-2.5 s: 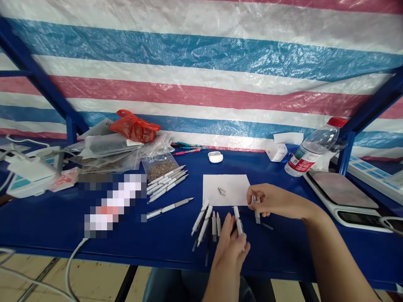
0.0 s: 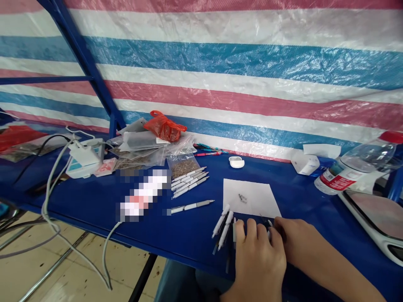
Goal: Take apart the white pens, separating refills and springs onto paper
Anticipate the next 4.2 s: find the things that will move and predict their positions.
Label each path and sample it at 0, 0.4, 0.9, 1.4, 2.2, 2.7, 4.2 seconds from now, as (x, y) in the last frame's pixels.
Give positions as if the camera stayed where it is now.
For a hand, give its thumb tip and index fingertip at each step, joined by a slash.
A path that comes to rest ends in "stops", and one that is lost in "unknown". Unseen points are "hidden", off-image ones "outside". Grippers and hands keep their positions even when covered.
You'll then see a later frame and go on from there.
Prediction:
white pen barrel: hidden (264, 206) (235, 175) (230, 171) (232, 173) (245, 188) (246, 189)
thin pen refill: (270, 223) (272, 207) (249, 179) (261, 184) (253, 191) (283, 174) (270, 179)
left hand: (264, 235)/(269, 234) (254, 212)/(262, 214) (249, 174)/(236, 182) (237, 167)/(235, 182) (239, 172)/(233, 185) (260, 188)/(243, 198) (262, 191)/(246, 201)
right hand: (276, 237)/(279, 244) (266, 209)/(274, 211) (239, 183)/(249, 192) (251, 183)/(256, 192) (247, 196)/(249, 198) (266, 173)/(266, 178) (257, 177)/(254, 181)

